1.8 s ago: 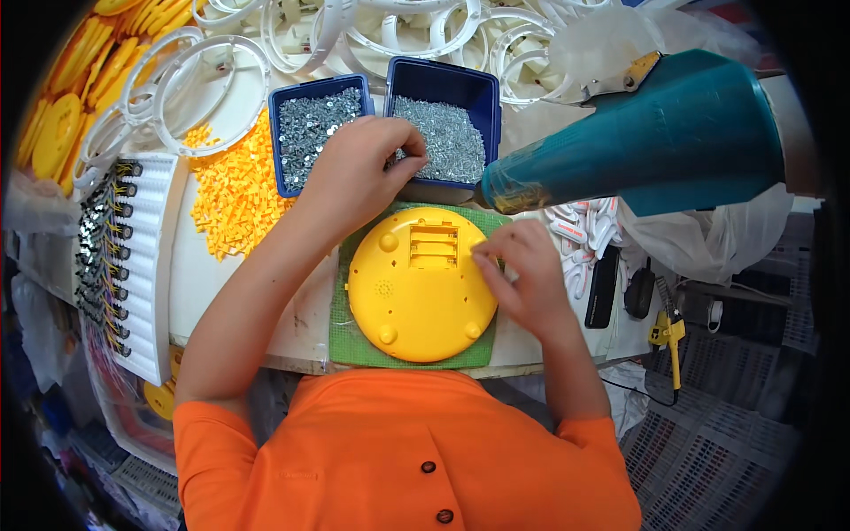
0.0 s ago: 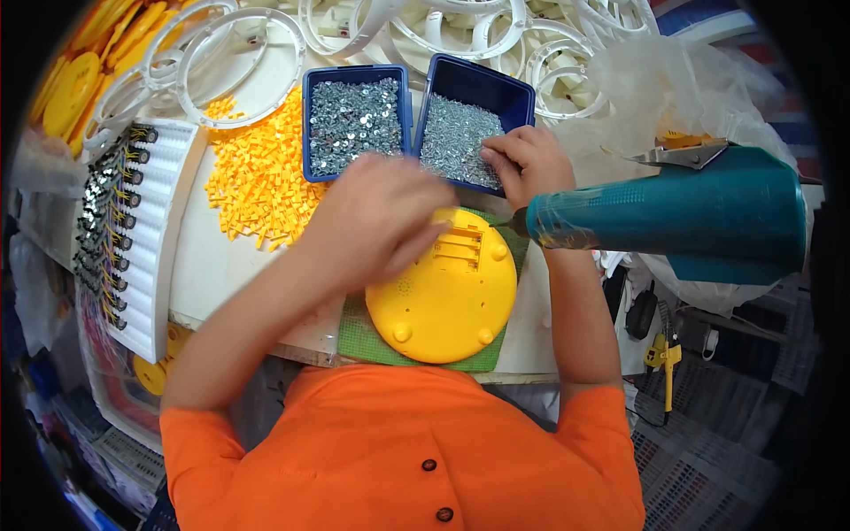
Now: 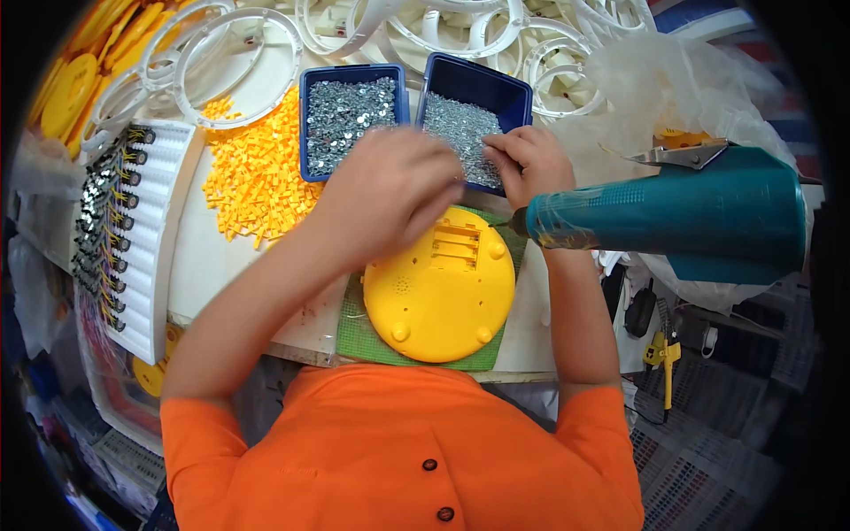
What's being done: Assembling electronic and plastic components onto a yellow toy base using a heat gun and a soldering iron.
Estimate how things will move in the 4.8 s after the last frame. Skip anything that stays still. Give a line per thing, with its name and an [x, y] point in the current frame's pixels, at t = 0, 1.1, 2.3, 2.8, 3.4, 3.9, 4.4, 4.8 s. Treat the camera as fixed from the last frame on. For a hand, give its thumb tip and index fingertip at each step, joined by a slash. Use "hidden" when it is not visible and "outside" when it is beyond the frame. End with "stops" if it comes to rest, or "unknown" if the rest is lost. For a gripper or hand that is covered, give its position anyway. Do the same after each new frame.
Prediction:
left hand: [448, 197]/[447, 182] [422, 195]/[424, 187] [440, 142]/[440, 132] [437, 142]/[437, 134] [412, 207]/[409, 204] [411, 221]/[409, 212] [407, 212]/[430, 196] [449, 137]/[448, 127]
right hand: [488, 154]/[487, 145] [502, 243]/[492, 228] [520, 218]/[526, 213] [512, 296]/[513, 292] [535, 210]/[534, 202] [479, 149]/[485, 143] [528, 197]/[535, 190] [487, 354]/[496, 346]

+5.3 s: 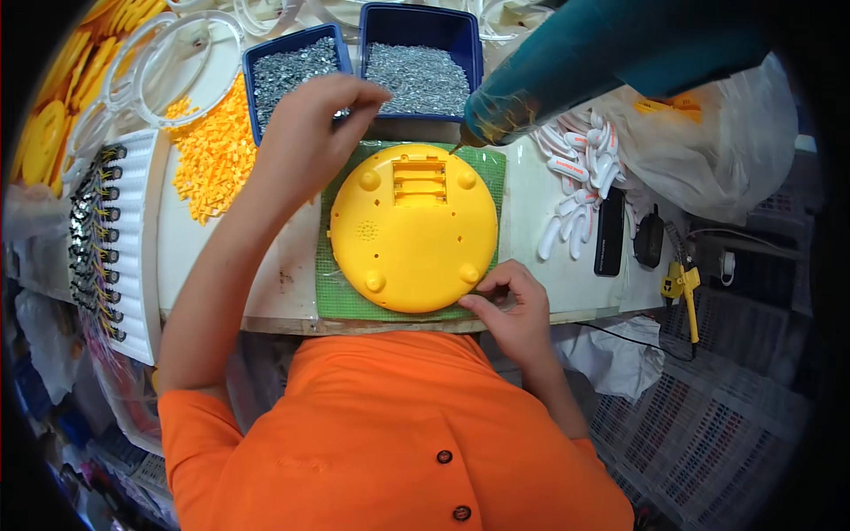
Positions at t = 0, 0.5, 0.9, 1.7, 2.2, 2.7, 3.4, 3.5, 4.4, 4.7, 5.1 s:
assembled round yellow toy base: [413, 228] [413, 228] [413, 228] [413, 228] [414, 228] [409, 228] [424, 235] [425, 235] [435, 231] [433, 230] [418, 229]
teal electric screwdriver: [618, 50] [618, 50] [618, 50] [618, 50] [618, 50] [618, 50] [581, 224] [581, 225] [466, 296] [474, 284] [475, 156]
left hand: [371, 110]/[381, 99] [336, 223]/[336, 207] [366, 143]/[372, 118] [392, 137]/[378, 125] [391, 314]/[383, 304] [386, 312]/[378, 290] [469, 189]/[446, 163] [469, 190]/[445, 164] [471, 191]/[450, 162] [461, 177]/[448, 149] [384, 224]/[334, 165]
right hand: [464, 301]/[480, 293] [452, 83]/[461, 75] [441, 71]/[445, 64] [451, 77]/[452, 71] [442, 73]/[439, 60] [643, 93]/[540, 7] [659, 258]/[528, 152] [649, 255]/[519, 159] [434, 279]/[364, 262] [480, 295]/[364, 231] [591, 165]/[340, 110]

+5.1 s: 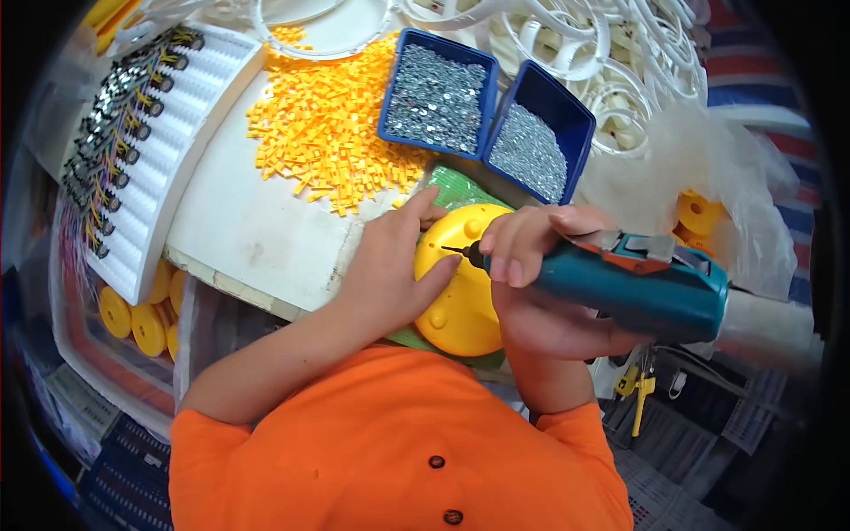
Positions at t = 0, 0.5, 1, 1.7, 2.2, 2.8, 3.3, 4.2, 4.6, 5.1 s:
teal electric screwdriver: [604, 279] [552, 283] [606, 219] [653, 271] [630, 257] [623, 348] [627, 416] [580, 455] [523, 452] [518, 453]
left hand: [451, 264]/[436, 191] [452, 266]/[430, 183] [492, 235]/[494, 176] [519, 261]/[526, 222] [523, 270]/[515, 231] [509, 325]/[518, 293] [478, 350]/[504, 311] [421, 321]/[458, 298] [425, 315]/[462, 301] [428, 316]/[461, 303]
right hand: [677, 331]/[566, 206] [632, 304]/[485, 206] [658, 263]/[579, 163] [678, 320]/[638, 215] [655, 291]/[613, 214] [626, 388]/[594, 306] [619, 414]/[613, 368] [573, 441]/[550, 390] [524, 450]/[470, 383] [515, 439]/[466, 383]

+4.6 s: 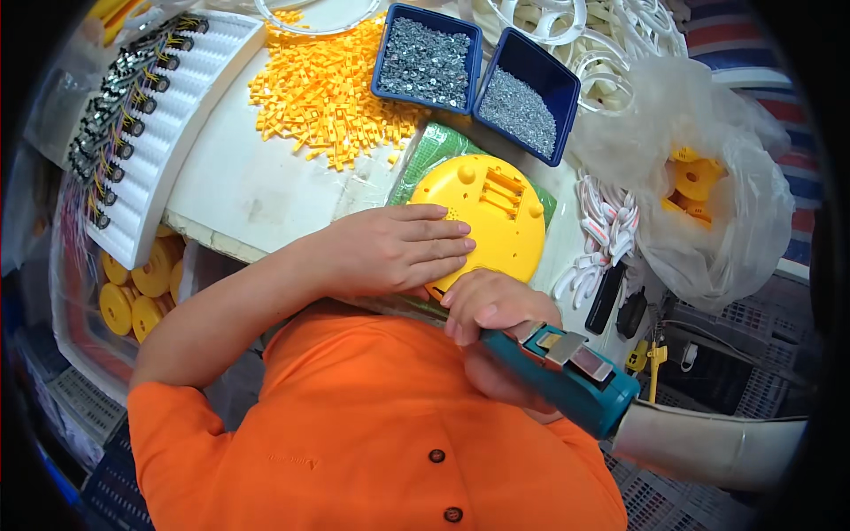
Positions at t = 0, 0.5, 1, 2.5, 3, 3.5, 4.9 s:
assembled round yellow toy base: [475, 231] [474, 233] [500, 229] [54, 267] [138, 285] [138, 285] hidden
teal electric screwdriver: [545, 369] [546, 365] [726, 200] [679, 157] stops
left hand: [426, 271]/[463, 255] [429, 272]/[462, 257] [449, 281]/[485, 253] [50, 391]/[40, 330] [174, 263]/[170, 267] [190, 156]/[184, 147] outside
right hand: [543, 387]/[475, 312] [532, 373]/[471, 313] [768, 277]/[716, 124] [430, 267]/[407, 231] [321, 271]/[308, 251] [318, 272]/[314, 252] [347, 228]/[358, 226]

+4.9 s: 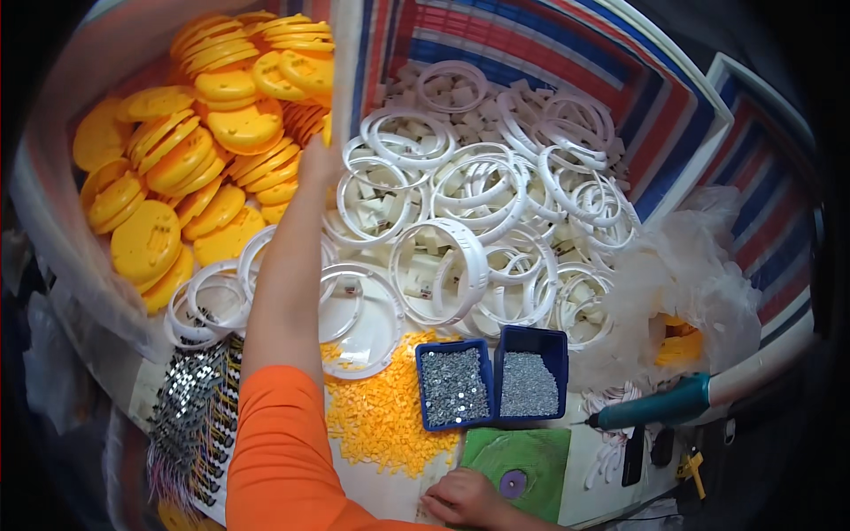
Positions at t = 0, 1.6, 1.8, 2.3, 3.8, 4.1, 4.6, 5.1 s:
small white motor gearbox: hidden [394, 308] [358, 312] [265, 319] [509, 491] stops
white plastic ring: [348, 320] [420, 300] [366, 329] [367, 385] stops
left hand: [338, 144]/[325, 142] [389, 307]/[388, 301] [322, 330]/[325, 323] [232, 331]/[235, 323] [498, 508]/[514, 477] [501, 487]/[519, 462] [515, 384]/[511, 379] [492, 473]/[491, 470]
right hand: [424, 502]/[431, 498] [547, 476]/[546, 470] [523, 489]/[523, 481] [532, 490]/[530, 481] [528, 496]/[529, 488] [544, 394]/[549, 387] [547, 394]/[549, 390] [517, 476]/[516, 472]

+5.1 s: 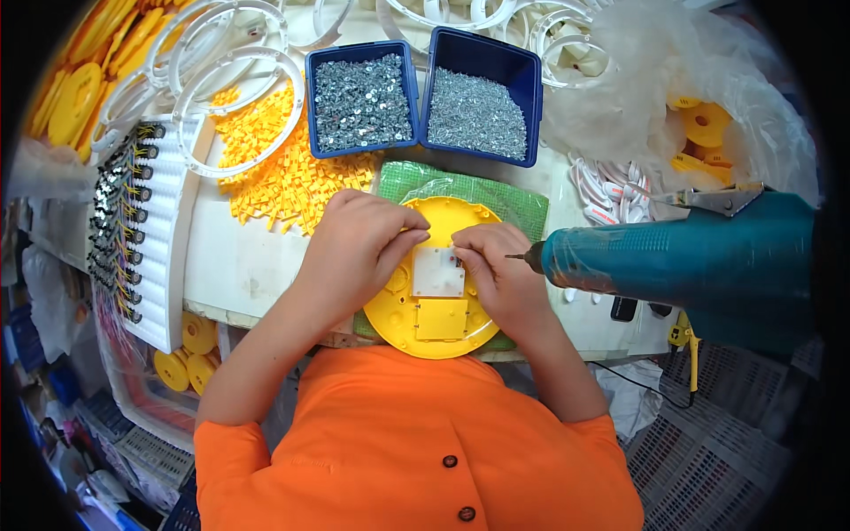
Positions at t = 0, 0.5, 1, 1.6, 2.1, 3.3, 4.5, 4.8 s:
teal electric screwdriver: [684, 263] [684, 263] [684, 263] [684, 263] [684, 263] [588, 361] [636, 306] [604, 280]
open round yellow base shell: [436, 277] [436, 277] [436, 277] [436, 277] [436, 277] [452, 272] [453, 260] [454, 261]
small white motor gearbox: [437, 272] [437, 272] [437, 272] [437, 272] [437, 272] [454, 279] [456, 255] [451, 256]
left hand: [418, 238]/[417, 234] [411, 258]/[412, 249] [462, 116]/[463, 108] [458, 113]/[456, 105] [416, 307]/[412, 293] [465, 301]/[484, 228] [422, 316]/[437, 284] [427, 317]/[439, 283]
right hand: [461, 254]/[460, 246] [484, 222]/[485, 210] [503, 129]/[505, 123] [459, 301]/[464, 293] [740, 200]/[646, 64] [522, 324]/[503, 296] [577, 285]/[503, 247] [542, 250]/[466, 223]

